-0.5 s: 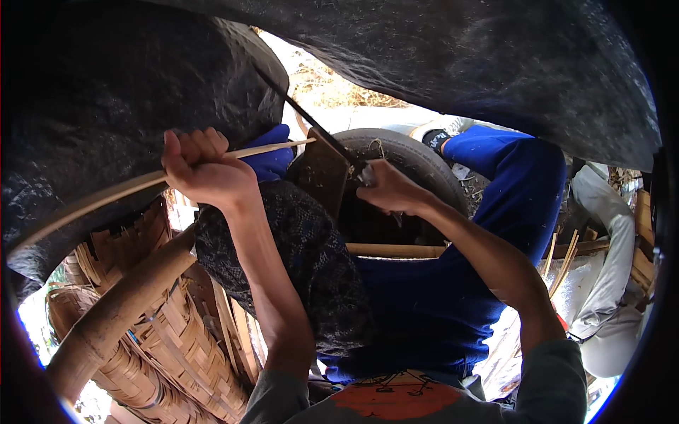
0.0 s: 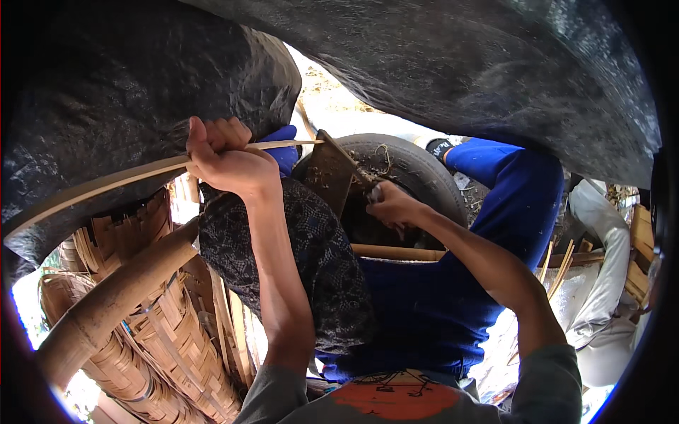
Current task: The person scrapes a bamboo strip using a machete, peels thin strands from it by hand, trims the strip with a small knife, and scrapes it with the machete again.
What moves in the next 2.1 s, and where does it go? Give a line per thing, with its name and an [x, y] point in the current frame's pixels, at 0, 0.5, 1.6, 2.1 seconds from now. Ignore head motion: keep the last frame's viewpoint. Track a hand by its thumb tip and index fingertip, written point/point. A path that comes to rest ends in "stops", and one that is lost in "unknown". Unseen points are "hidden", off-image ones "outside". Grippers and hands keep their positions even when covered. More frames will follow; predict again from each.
long bamboo strip: [164, 165] [169, 182] [167, 160] [149, 216]
dark-bladed machete: [342, 155] [328, 140] [342, 151] [336, 153]
left hand: [191, 121]/[216, 159] [179, 138]/[204, 171] [194, 116]/[214, 156] [181, 177]/[211, 201]
right hand: [371, 205]/[375, 202] [368, 198]/[367, 190] [371, 203]/[374, 191] [367, 210]/[374, 190]

